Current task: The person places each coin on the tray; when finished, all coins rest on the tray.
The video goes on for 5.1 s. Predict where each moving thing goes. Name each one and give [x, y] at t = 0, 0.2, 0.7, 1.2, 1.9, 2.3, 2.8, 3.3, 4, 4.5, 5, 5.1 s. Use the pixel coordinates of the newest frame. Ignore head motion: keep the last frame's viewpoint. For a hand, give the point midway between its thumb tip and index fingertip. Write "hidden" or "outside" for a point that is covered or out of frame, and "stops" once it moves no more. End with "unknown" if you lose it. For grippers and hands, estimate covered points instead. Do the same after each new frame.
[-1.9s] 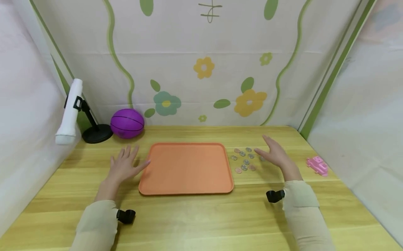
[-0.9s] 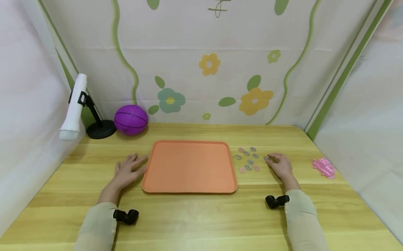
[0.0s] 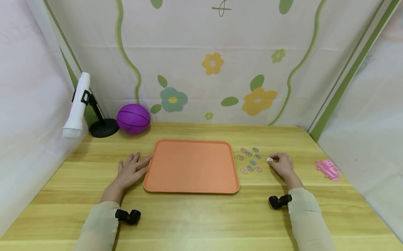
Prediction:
silver coin: [269, 160] [268, 159] [255, 153] [218, 140] [173, 147] [164, 153] [164, 156] stops
right hand: [271, 160] [270, 160] [257, 154] [218, 140] [172, 148] [163, 153] [161, 156] [162, 156] [176, 147] [207, 140] [246, 143] [251, 147]

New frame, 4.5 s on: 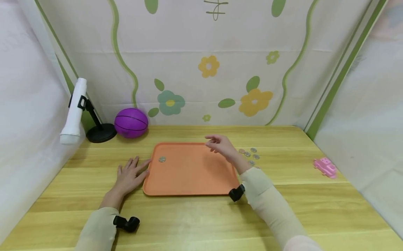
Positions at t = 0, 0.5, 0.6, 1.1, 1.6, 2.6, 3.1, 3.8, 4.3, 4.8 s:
copper coin: [257, 169] [257, 169] [257, 169] [257, 169] [257, 169] [258, 170] [253, 161] [219, 147] [194, 149] [182, 154]
right hand: [205, 141] [244, 144] [249, 147] [259, 163] [257, 168] [258, 170] [252, 161] [217, 146] [191, 148] [179, 153]

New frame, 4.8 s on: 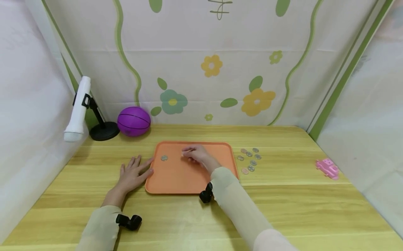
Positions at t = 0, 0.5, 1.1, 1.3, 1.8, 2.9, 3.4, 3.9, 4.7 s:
copper coin: [184, 153] [179, 158] stops
right hand: [181, 152] [176, 155] [175, 157] [176, 156] [190, 147] [248, 156] [254, 166] [252, 168] [253, 171]

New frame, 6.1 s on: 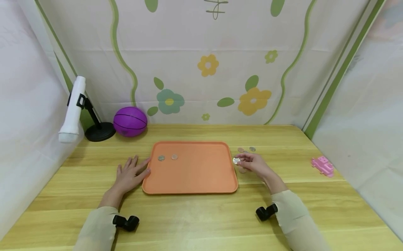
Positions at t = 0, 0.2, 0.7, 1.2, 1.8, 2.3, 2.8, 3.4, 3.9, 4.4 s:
silver coin: [236, 161] [225, 154] [199, 147] [186, 152] [187, 156] stops
right hand: [237, 161] [225, 154] [198, 146] [186, 152] [186, 155] [187, 156] [196, 149] [227, 149] [244, 161] [244, 167]

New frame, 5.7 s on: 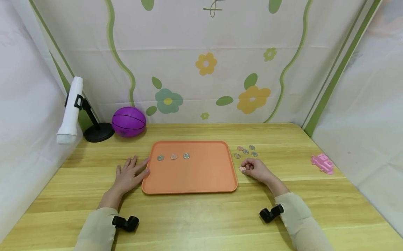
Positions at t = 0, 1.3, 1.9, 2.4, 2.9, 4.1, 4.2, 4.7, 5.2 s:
copper coin: [242, 169] [229, 155] [207, 150] [200, 154] stops
right hand: [242, 170] [229, 155] [205, 150] [199, 153] [198, 155] [235, 143] [239, 143] [254, 151] [253, 156]

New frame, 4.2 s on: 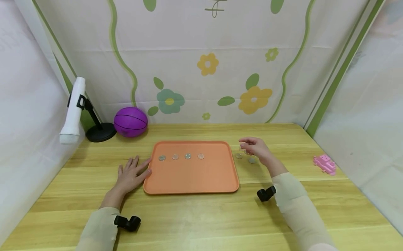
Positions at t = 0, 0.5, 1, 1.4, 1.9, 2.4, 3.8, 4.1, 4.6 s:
silver coin: [252, 160] [252, 160] [252, 160] [252, 160] [251, 161] [253, 161] [218, 149] [215, 153] [214, 156]
right hand: [240, 143] [256, 151] [255, 157] [253, 159] [251, 161] [254, 162] [217, 150] [213, 153] [213, 155]

